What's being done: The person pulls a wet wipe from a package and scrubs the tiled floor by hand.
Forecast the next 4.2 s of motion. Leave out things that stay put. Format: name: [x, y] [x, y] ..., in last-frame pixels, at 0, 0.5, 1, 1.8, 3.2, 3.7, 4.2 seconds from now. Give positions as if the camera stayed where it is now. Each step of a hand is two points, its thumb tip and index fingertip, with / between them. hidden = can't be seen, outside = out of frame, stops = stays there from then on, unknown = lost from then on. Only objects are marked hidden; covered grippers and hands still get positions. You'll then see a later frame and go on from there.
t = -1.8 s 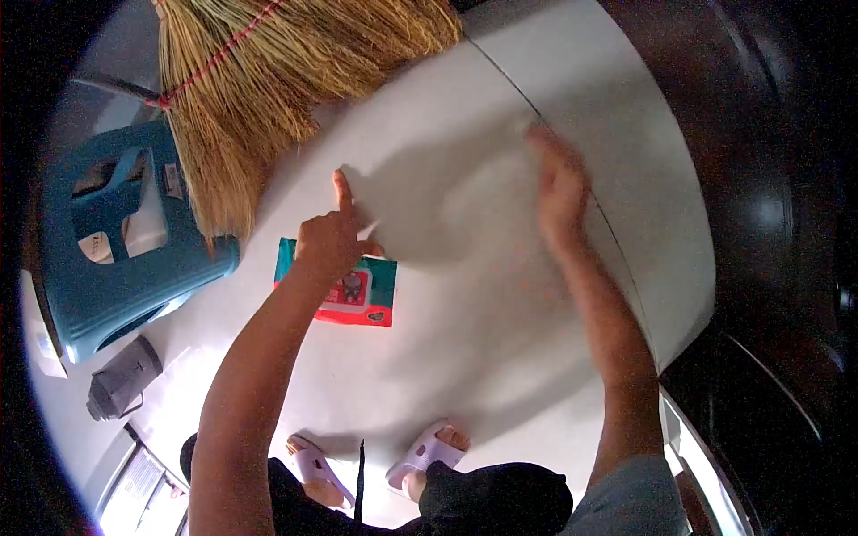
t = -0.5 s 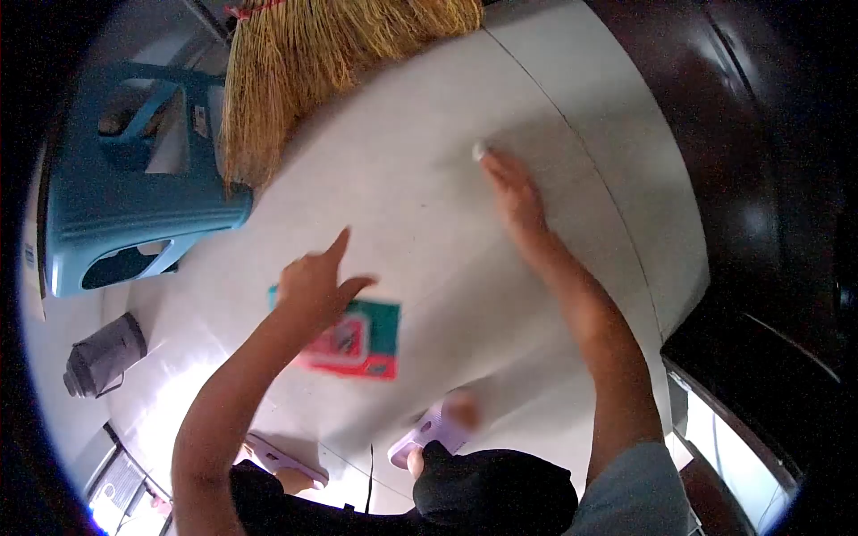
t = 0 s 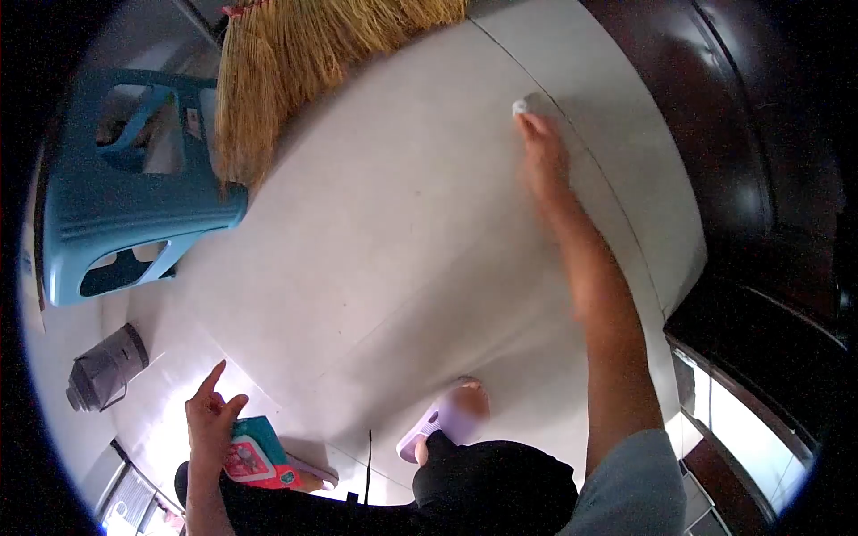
red and teal wet wipe package: [252, 457] [254, 457] [253, 461] [249, 487] outside [173, 478] [194, 461]
crumpled white wet wipe: [520, 109] [462, 210] [436, 240] [455, 127] [262, 258] [248, 296] [379, 154]
left hand: [244, 406]/[222, 367] [241, 397]/[223, 359] [240, 401]/[221, 359] [226, 428]/[199, 383] [176, 511]/[150, 473] [161, 438]/[159, 423] [185, 426]/[186, 415]
right hand: [523, 123]/[522, 114] [494, 214]/[490, 195] [472, 248]/[462, 234] [449, 149]/[452, 154] [281, 258]/[277, 254] [262, 296]/[257, 290] [379, 175]/[385, 174]

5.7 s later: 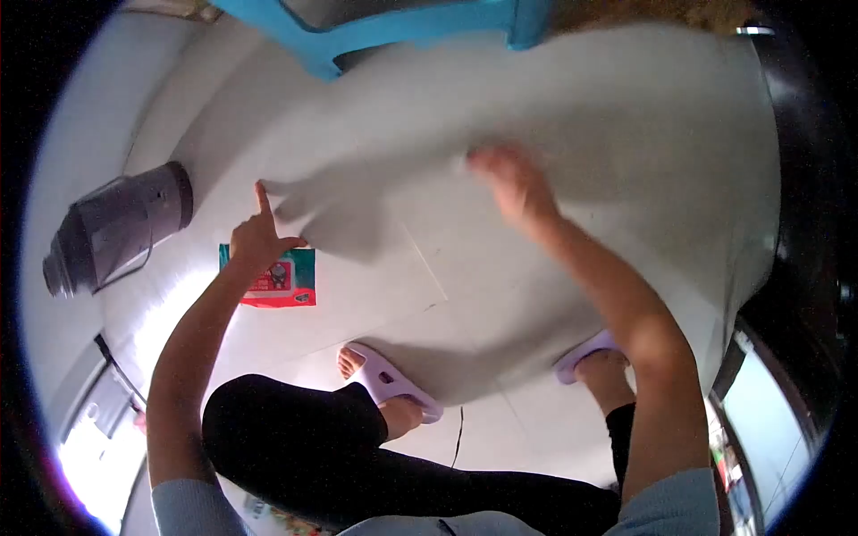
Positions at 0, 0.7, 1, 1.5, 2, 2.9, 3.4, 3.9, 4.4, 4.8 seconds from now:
red and teal wet wipe package: [271, 276] [273, 274] [273, 267] [275, 267] [270, 260] [268, 254] [262, 248] [255, 241] stops
crumpled white wet wipe: [463, 162] [454, 291] [632, 156] [597, 285] [484, 322] [540, 176] [633, 248] [554, 281] [482, 304] [564, 215]
left hand: [298, 244]/[256, 184] [299, 240]/[263, 187] [294, 238]/[272, 190] [300, 239]/[294, 212] [284, 225]/[289, 209] [295, 226]/[257, 178] [284, 222]/[293, 201] [282, 215]/[246, 169] [280, 215]/[251, 171] [276, 228]/[258, 176]
right hand: [490, 181]/[480, 169] [474, 290]/[473, 278] [625, 180]/[626, 169] [595, 293]/[596, 283] [511, 324]/[511, 303] [527, 196]/[521, 182] [622, 261]/[623, 253] [560, 303]/[559, 293] [502, 306]/[499, 296] [565, 242]/[564, 228]

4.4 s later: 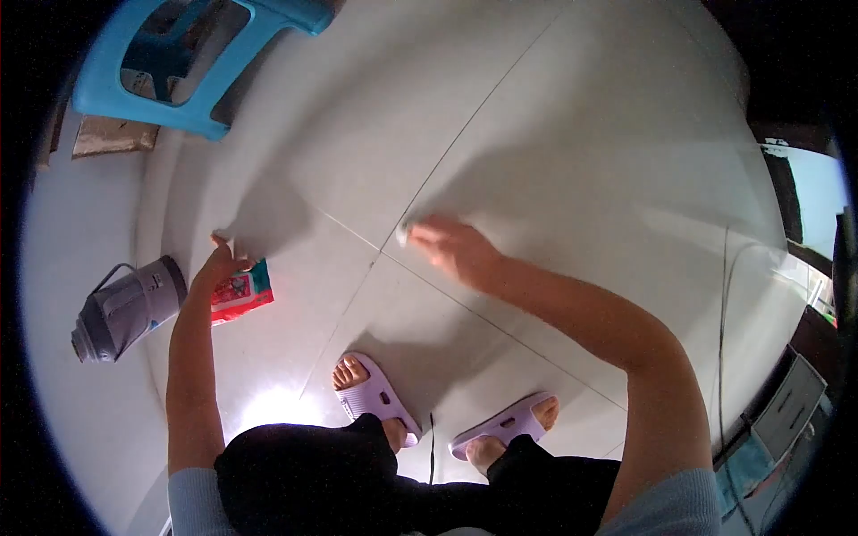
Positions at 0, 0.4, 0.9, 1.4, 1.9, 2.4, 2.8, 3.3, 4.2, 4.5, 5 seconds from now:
red and teal wet wipe package: [236, 291] [238, 290] [238, 291] [243, 295] [237, 291] [240, 290] [246, 294] [267, 401] [229, 433] [239, 397] [205, 341]
crumpled white wet wipe: [404, 233] [428, 104] [628, 113] [665, 212] [523, 277] [467, 346] [447, 351] [435, 269] [442, 244] [447, 363] [453, 353]
left hand: [247, 260]/[219, 238] [247, 271]/[222, 237] [247, 261]/[214, 232] [244, 259]/[216, 240] [240, 254]/[229, 243] [245, 257]/[218, 237] [245, 255]/[222, 243] [267, 328]/[304, 311] [203, 416]/[217, 422] [236, 362]/[227, 359] [218, 325]/[206, 293]
right hand: [433, 228]/[414, 215] [451, 127]/[441, 117] [626, 130]/[622, 123] [656, 220]/[653, 210] [533, 290]/[526, 276] [485, 356]/[481, 340] [467, 365]/[463, 351] [452, 286]/[450, 276] [446, 271]/[443, 261] [470, 384]/[466, 375] [459, 367]/[458, 356]

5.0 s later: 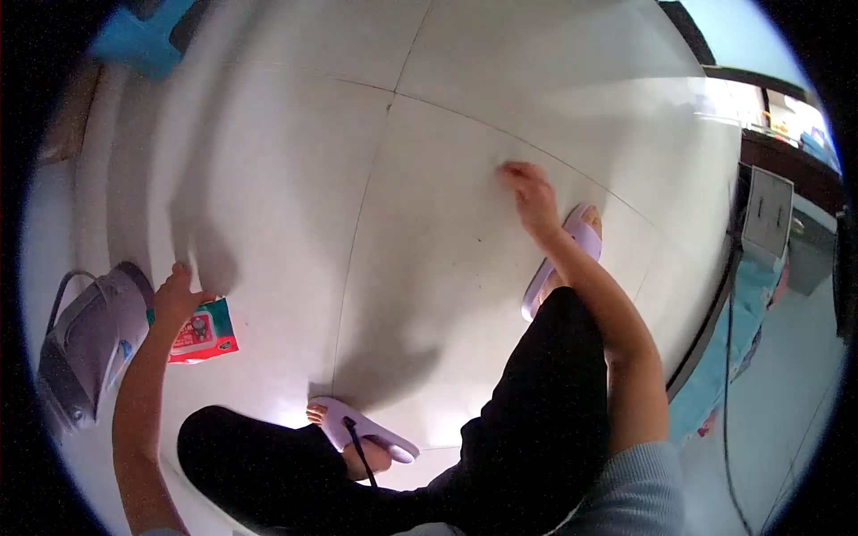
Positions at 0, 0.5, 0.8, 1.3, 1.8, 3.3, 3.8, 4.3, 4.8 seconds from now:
red and teal wet wipe package: [196, 331] [195, 324] [197, 328] [191, 331] [183, 333] [204, 333] [207, 333] [207, 330] [217, 331]
crumpled white wet wipe: [503, 172] [542, 291] [429, 412] [600, 145] [598, 155] [657, 192] [641, 206] [614, 229] [568, 264]
left hand: [206, 300]/[180, 266] [210, 298]/[186, 264] [211, 301]/[186, 267] [202, 300]/[179, 269] [192, 299]/[170, 271] [209, 294]/[186, 269] [215, 289]/[189, 271] [217, 286]/[186, 263] [228, 284]/[199, 262]
right hand: [515, 182]/[508, 172] [548, 305]/[546, 298] [445, 401]/[441, 396] [601, 156]/[601, 150] [602, 169]/[601, 160] [655, 186]/[657, 180] [546, 170]/[549, 141] [580, 233]/[589, 214] [576, 277]/[574, 263]

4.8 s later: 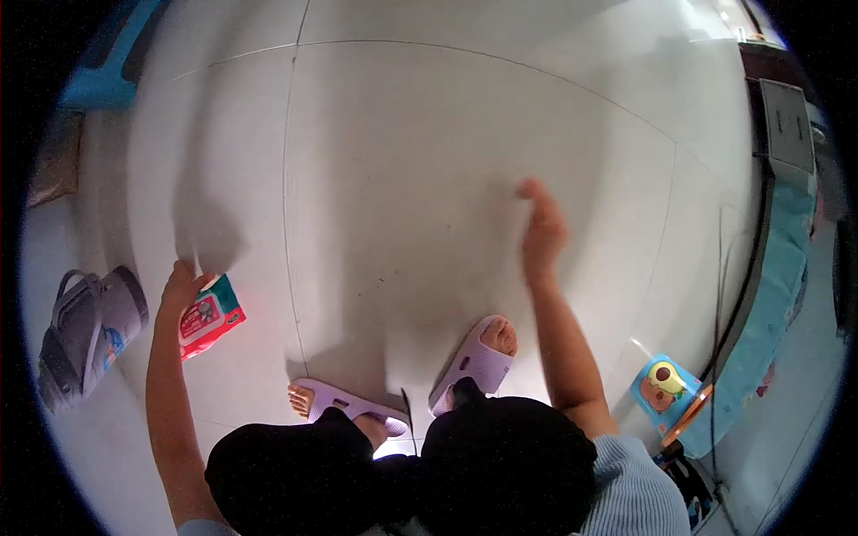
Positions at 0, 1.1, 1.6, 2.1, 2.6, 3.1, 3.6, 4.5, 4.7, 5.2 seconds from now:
red and teal wet wipe package: [206, 316] [206, 313] [207, 312] [208, 314] [211, 312] [210, 313] [211, 318] [192, 329] stops
crumpled white wet wipe: [520, 189] [360, 274] [330, 265] [314, 244] [297, 162] [281, 108] [231, 103] [179, 234] [156, 171] [240, 327]
left hand: [209, 275]/[188, 263] [210, 277]/[190, 260] [212, 279]/[191, 266] [213, 280]/[194, 269] [213, 277]/[193, 263] [213, 279]/[191, 270] [207, 280]/[187, 273] [195, 296]/[170, 283] [194, 299]/[171, 286] [190, 302]/[168, 297]
right hand: [533, 202]/[528, 186] [387, 271]/[383, 261] [345, 258]/[347, 245] [327, 249]/[328, 237] [308, 173]/[306, 167] [278, 112]/[291, 112] [218, 112]/[232, 121] [187, 235]/[187, 232] [162, 168]/[155, 170] [247, 322]/[240, 327]

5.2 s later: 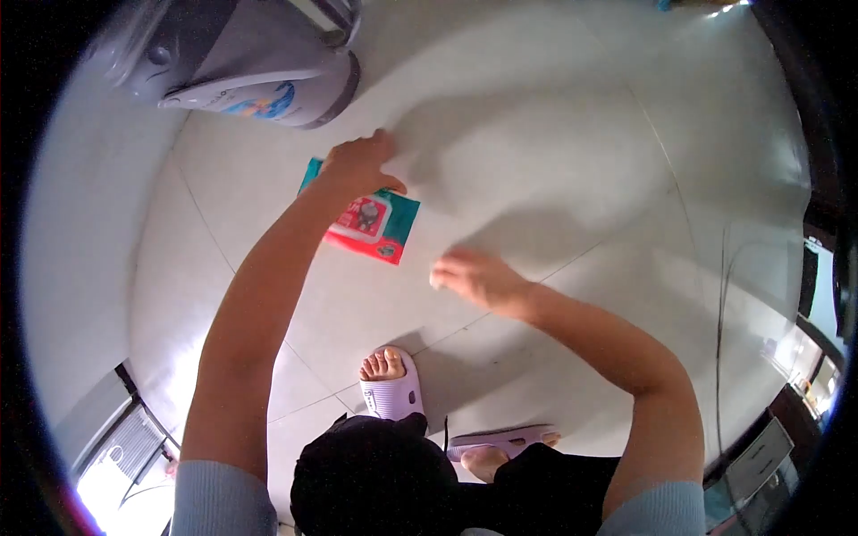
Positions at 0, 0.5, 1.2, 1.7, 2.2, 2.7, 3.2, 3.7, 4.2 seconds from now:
red and teal wet wipe package: [359, 214] [326, 331] stops
crumpled white wet wipe: [436, 279] [480, 178] [556, 95] [478, 121] [447, 187] [457, 245] [430, 317] [424, 226] [449, 153]
left hand: [398, 191]/[377, 153] [344, 294]/[315, 274] stops
right hand: [451, 285]/[436, 279] [495, 179]/[496, 168] [550, 107]/[551, 102] [506, 114]/[505, 112] [461, 203]/[458, 194] [470, 249]/[468, 237] [443, 309]/[433, 305] [434, 238]/[428, 229] [452, 165]/[456, 161]

